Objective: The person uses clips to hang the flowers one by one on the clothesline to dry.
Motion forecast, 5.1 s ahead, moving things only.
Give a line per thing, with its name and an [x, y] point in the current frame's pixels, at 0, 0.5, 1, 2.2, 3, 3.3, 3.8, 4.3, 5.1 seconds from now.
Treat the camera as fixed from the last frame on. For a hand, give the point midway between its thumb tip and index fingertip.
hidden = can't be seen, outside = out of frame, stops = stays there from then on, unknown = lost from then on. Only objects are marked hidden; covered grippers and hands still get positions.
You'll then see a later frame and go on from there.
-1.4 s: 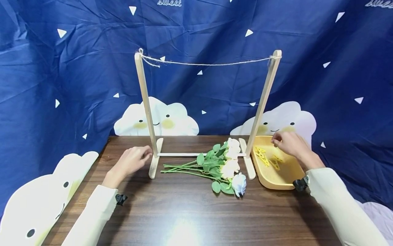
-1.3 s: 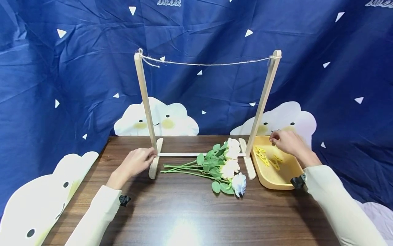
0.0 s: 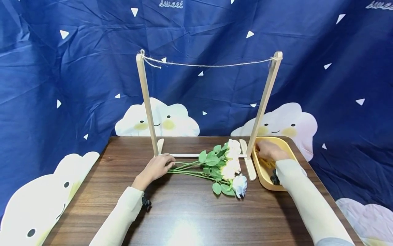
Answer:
pale pink rose with leafy green stem: [211, 159] [212, 158] [215, 155] [215, 146] [198, 132] [186, 122] [173, 113] [182, 106] [187, 104]
yellow plastic clip: [258, 150] [260, 145] hidden [284, 105] [256, 96] [232, 99] [207, 93] [198, 65] [190, 62]
left hand: [180, 163] [181, 159] [190, 152] [196, 131] [186, 102] [180, 87] [174, 74] [184, 71] [189, 74]
right hand: [260, 153] [263, 147] [269, 135] [281, 101] [255, 95] [235, 99] [210, 90] [203, 61] [197, 54]

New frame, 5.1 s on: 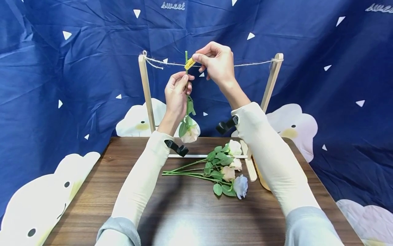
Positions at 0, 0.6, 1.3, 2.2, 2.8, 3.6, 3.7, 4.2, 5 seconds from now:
yellow plastic clip: [267, 164] [267, 164] [267, 164] [267, 164] [267, 164] [267, 164] [267, 164] [267, 161] [267, 149]
left hand: [191, 74] [189, 76] [189, 81] [179, 116] [191, 157] [194, 170] [194, 169] [194, 164] [196, 157]
right hand: [199, 55] [195, 59] [201, 56] [255, 92] [278, 136] [268, 160] [268, 162] [270, 162] [271, 151]

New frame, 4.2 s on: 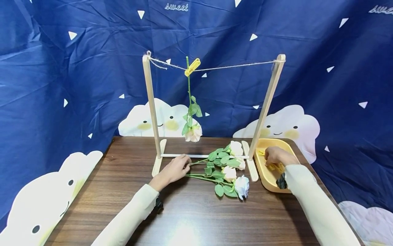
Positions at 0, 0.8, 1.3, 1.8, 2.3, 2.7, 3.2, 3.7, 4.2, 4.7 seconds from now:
pale pink rose with brown stem: [217, 162] [218, 160] [220, 158] [220, 153] [220, 147] [219, 133] [217, 115] [211, 104] [210, 102] [210, 101]
yellow plastic clip: [269, 162] [269, 150] [272, 135] [275, 125] [283, 106] [274, 103] [249, 93] [231, 75] [221, 62] [214, 67]
left hand: [195, 164] [198, 156] [203, 151] [205, 141] [216, 137] [220, 121] [221, 100] [220, 84] [218, 80] [218, 79]
right hand: [271, 162] [273, 152] [273, 135] [274, 123] [282, 106] [273, 102] [249, 92] [236, 70] [230, 55] [222, 59]

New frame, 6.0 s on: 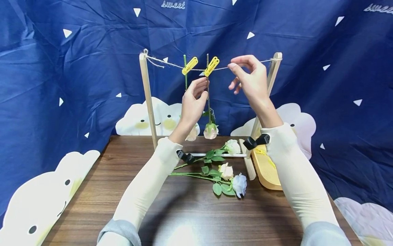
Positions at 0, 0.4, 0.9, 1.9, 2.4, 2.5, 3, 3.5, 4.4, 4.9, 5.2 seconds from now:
peach rose with green stem: [206, 173] [206, 173] [206, 173] [206, 173] [209, 167] [210, 167] [211, 161] [212, 160] [213, 156] [211, 151] [212, 146]
left hand: [211, 84] [202, 100] [197, 138] [193, 172] [195, 168] [195, 168] [191, 164] [189, 158] [203, 139] [208, 137] [213, 131]
right hand: [235, 63] [254, 87] [273, 112] [264, 146] unknown

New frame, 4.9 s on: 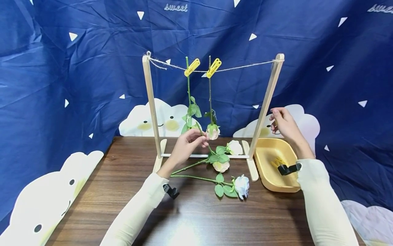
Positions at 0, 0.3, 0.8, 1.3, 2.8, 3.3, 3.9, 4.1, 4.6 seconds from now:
peach rose with green stem: [212, 152] [214, 147] [221, 135] [225, 112] [226, 103] stops
yellow plastic clip: hidden hidden [271, 92] [252, 79] [230, 66] [231, 67] stops
left hand: [210, 138] [215, 132] [227, 117] [235, 91] [234, 81] stops
right hand: [277, 110] [281, 101] [270, 89] [256, 76] [238, 59] [238, 61] stops

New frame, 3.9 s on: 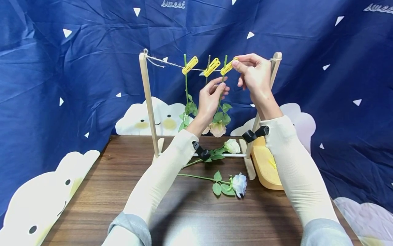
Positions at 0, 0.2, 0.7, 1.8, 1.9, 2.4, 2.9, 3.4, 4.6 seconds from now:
left hand: [230, 80] [231, 80] [231, 80] [221, 89] [217, 93] [197, 126] [184, 155] [183, 168] [179, 156]
right hand: [237, 60] [237, 60] [238, 61] [256, 69] [262, 74] [284, 98] [280, 134] [278, 164] [275, 156]

